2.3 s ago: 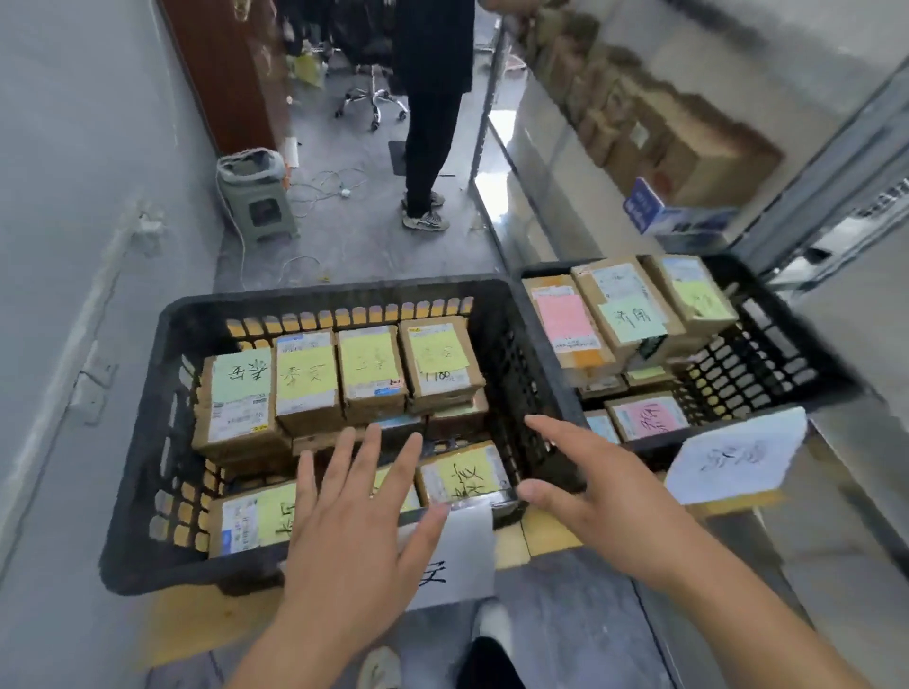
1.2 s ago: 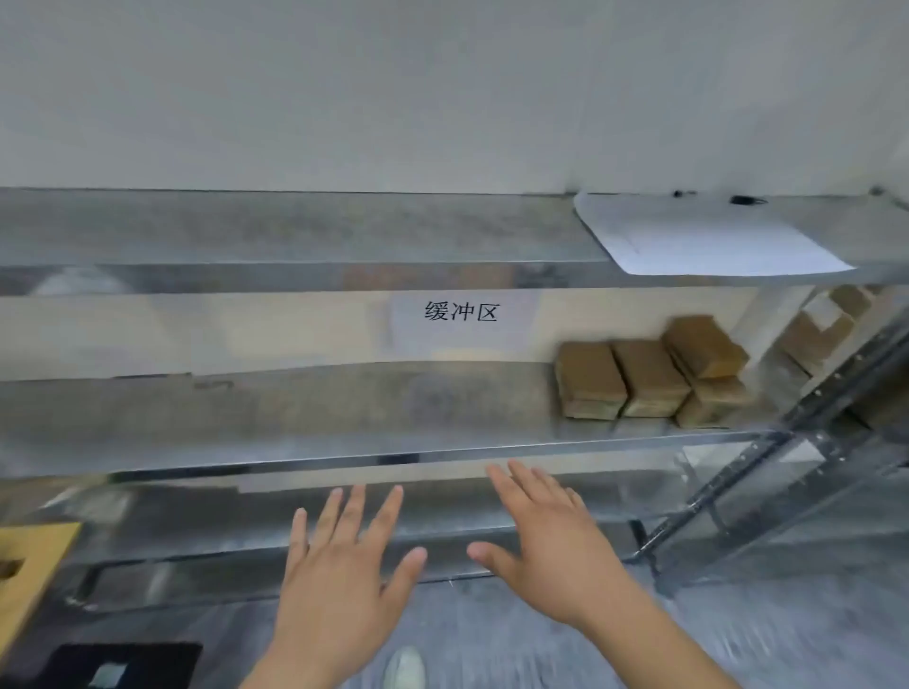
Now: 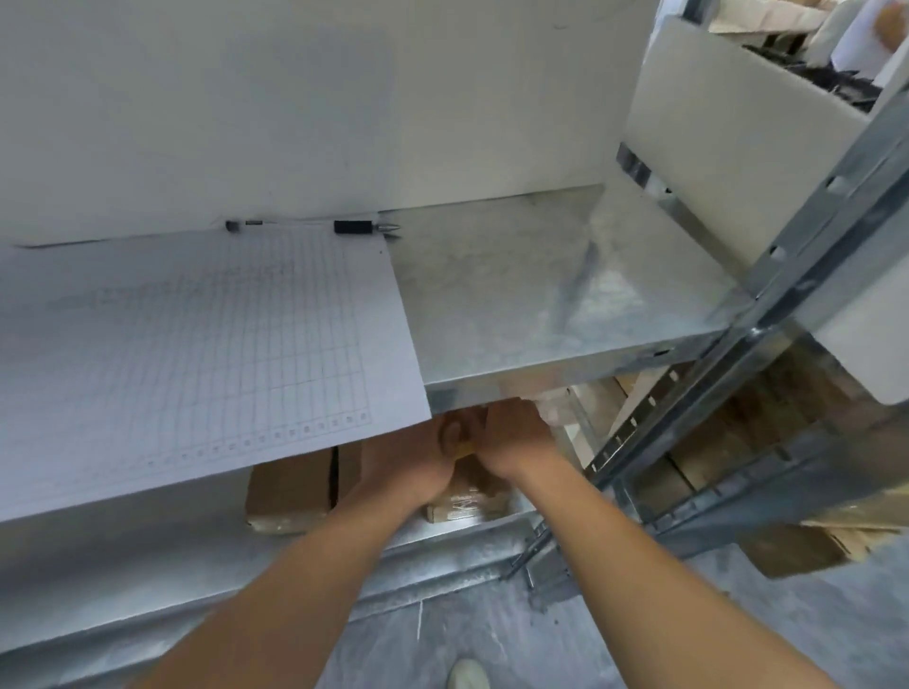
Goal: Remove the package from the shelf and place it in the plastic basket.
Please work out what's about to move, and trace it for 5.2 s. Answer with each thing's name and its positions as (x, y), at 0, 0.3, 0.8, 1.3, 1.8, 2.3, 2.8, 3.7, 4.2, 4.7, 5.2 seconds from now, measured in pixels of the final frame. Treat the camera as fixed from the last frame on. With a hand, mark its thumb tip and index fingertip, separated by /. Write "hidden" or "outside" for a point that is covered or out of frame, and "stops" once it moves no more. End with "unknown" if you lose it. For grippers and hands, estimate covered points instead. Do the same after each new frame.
small orange-taped box with blue note: (462, 433) (446, 456) outside outside hidden hidden hidden hidden hidden hidden hidden
left hand: (457, 415)/(456, 422) (425, 465)/(415, 413) outside outside unknown
right hand: (465, 403)/(486, 420) (443, 481)/(478, 395) outside/(181, 665) outside unknown

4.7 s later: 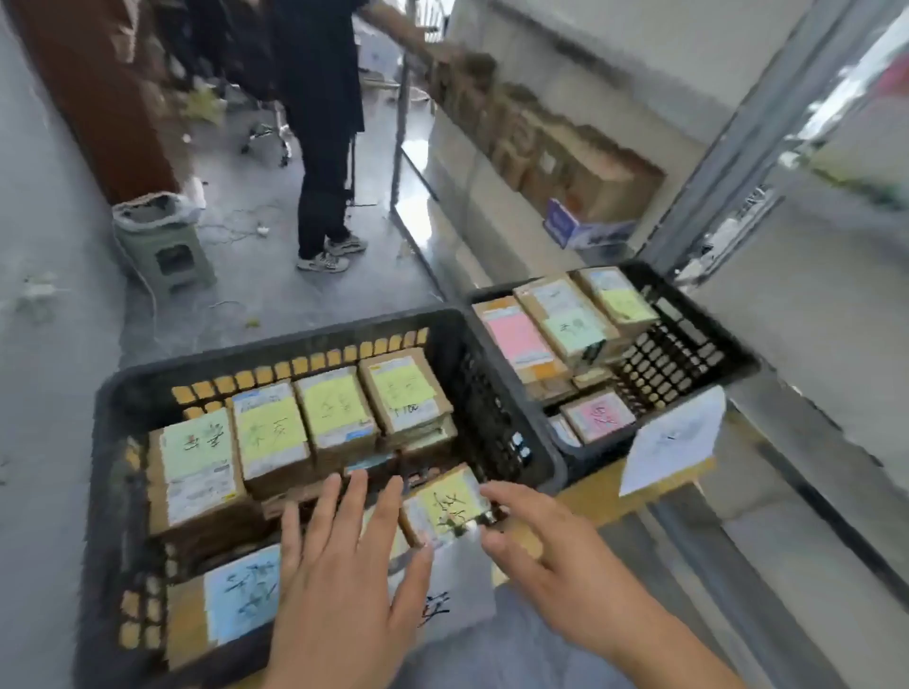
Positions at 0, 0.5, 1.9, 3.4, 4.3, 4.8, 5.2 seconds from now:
flat cardboard box with green note: outside outside outside outside outside (431, 565) (375, 484)
left hand: (425, 541)/(397, 501) outside outside outside outside/(754, 686) (439, 635)/(374, 586) (294, 554)/(247, 528)
right hand: (483, 526)/(471, 479) outside outside outside outside (460, 542)/(480, 536) (398, 455)/(379, 439)

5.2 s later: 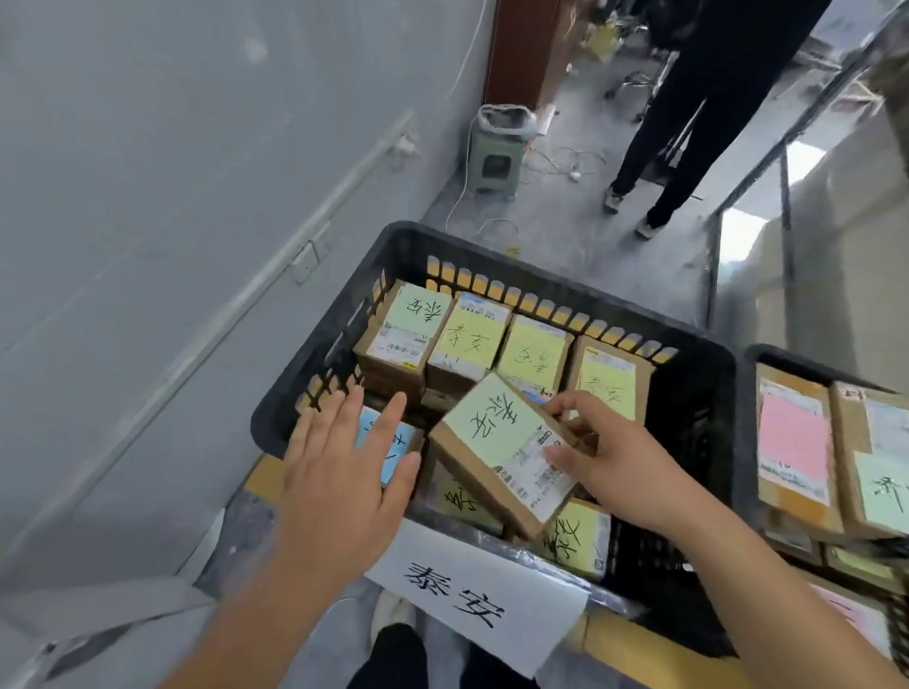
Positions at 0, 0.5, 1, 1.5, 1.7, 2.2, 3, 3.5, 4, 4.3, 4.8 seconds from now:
flat cardboard box with green note: (507, 452) (471, 473) (469, 464) stops
left hand: (408, 448)/(394, 398) (410, 449)/(393, 405) (465, 440)/(444, 388) (634, 554)/(655, 477) outside unknown
right hand: (547, 444)/(541, 415) (505, 456)/(489, 433) (533, 451)/(528, 398) (713, 628)/(771, 567) outside unknown

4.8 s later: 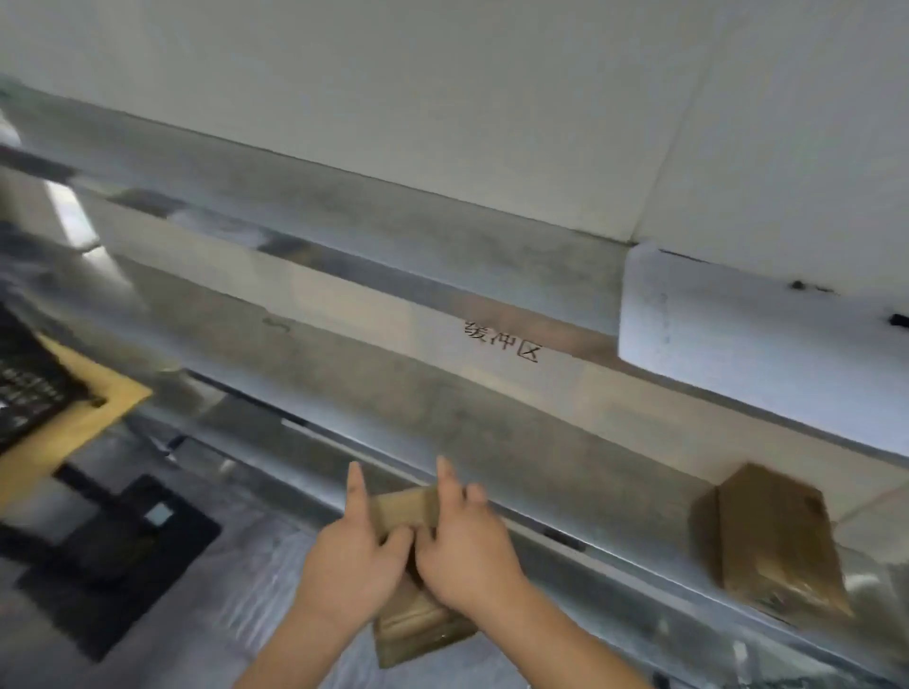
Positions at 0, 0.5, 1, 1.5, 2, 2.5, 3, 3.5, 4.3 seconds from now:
cardboard box with green note and barcode label: (415, 575) (42, 660) outside outside outside hidden hidden hidden hidden
left hand: (402, 518)/(342, 452) outside outside outside outside unknown
right hand: (418, 519)/(442, 451) (48, 559)/(93, 561) outside outside outside outside unknown

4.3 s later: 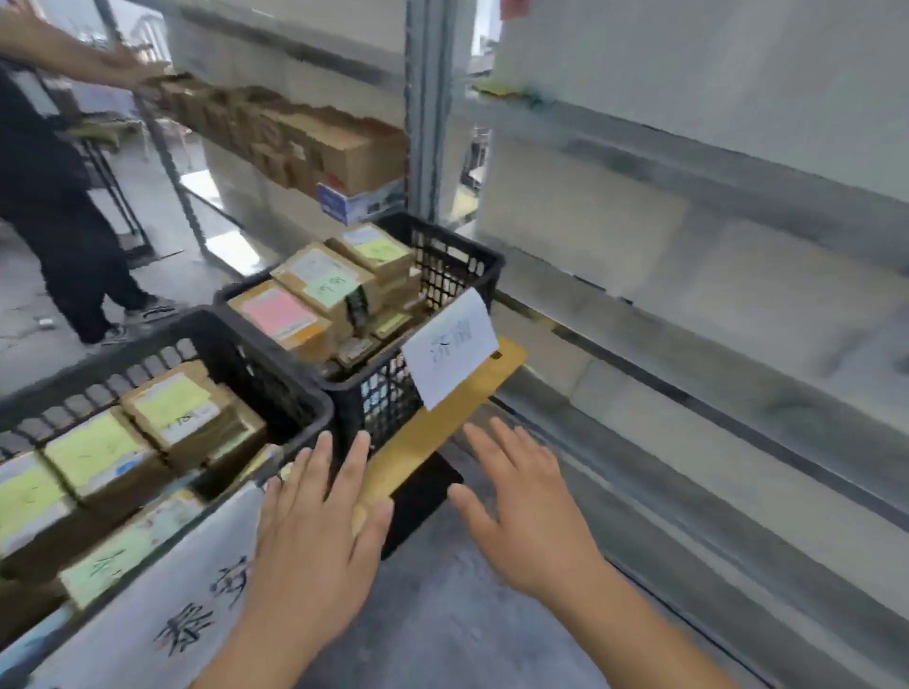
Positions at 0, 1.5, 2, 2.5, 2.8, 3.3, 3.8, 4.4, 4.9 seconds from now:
long cardboard box with blue note: hidden outside outside outside outside outside outside (750, 600) (533, 490)
left hand: (386, 497)/(365, 430) outside outside outside outside outside outside (876, 663)/(814, 630) (616, 503)/(562, 516)
right hand: (454, 476)/(470, 414) outside outside outside outside outside outside (771, 618)/(730, 571) (571, 502)/(525, 457)

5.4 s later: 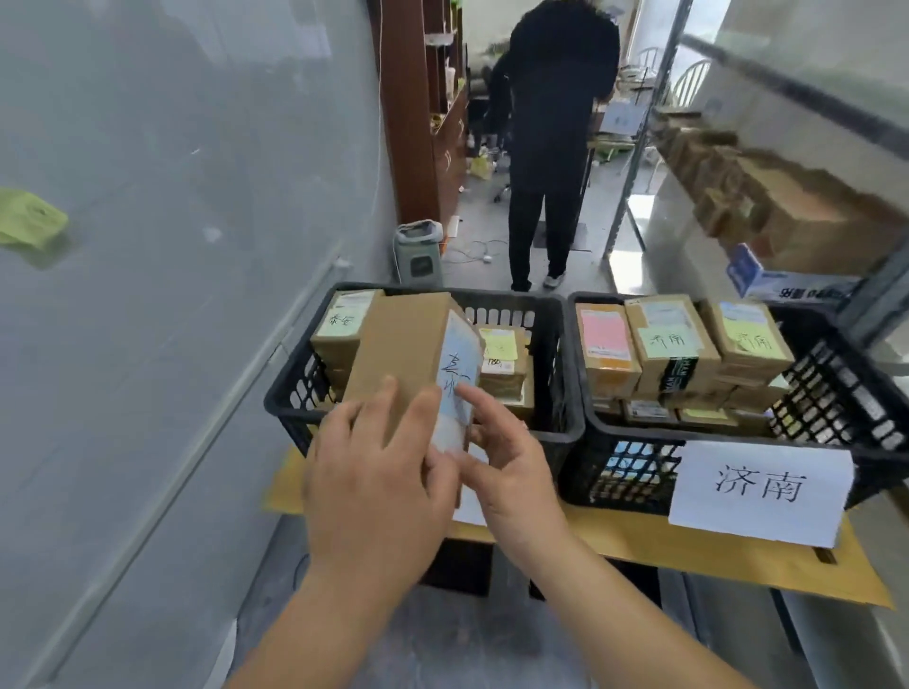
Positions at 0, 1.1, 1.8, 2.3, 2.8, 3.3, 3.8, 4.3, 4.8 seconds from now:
long cardboard box with blue note: (415, 372) (416, 295) (402, 317) (400, 313) (407, 318) stops
small box with yellow note in bold writing: hidden (479, 407) (479, 407) (479, 407) (479, 407) (479, 407) (495, 408) (487, 439) (486, 432)
left hand: (424, 449)/(423, 396) (404, 302)/(398, 287) (355, 314)/(353, 301) (357, 333)/(354, 320) (375, 349)/(385, 315) (388, 344)/(390, 306) (397, 344)/(397, 321) stops
right hand: (440, 453)/(455, 387) (423, 316)/(429, 282) (403, 321)/(407, 294) (391, 309)/(406, 294) (473, 342)/(489, 337) (472, 345)/(486, 338) (458, 406)/(457, 407) (474, 440)/(487, 412) (463, 422)/(484, 400)

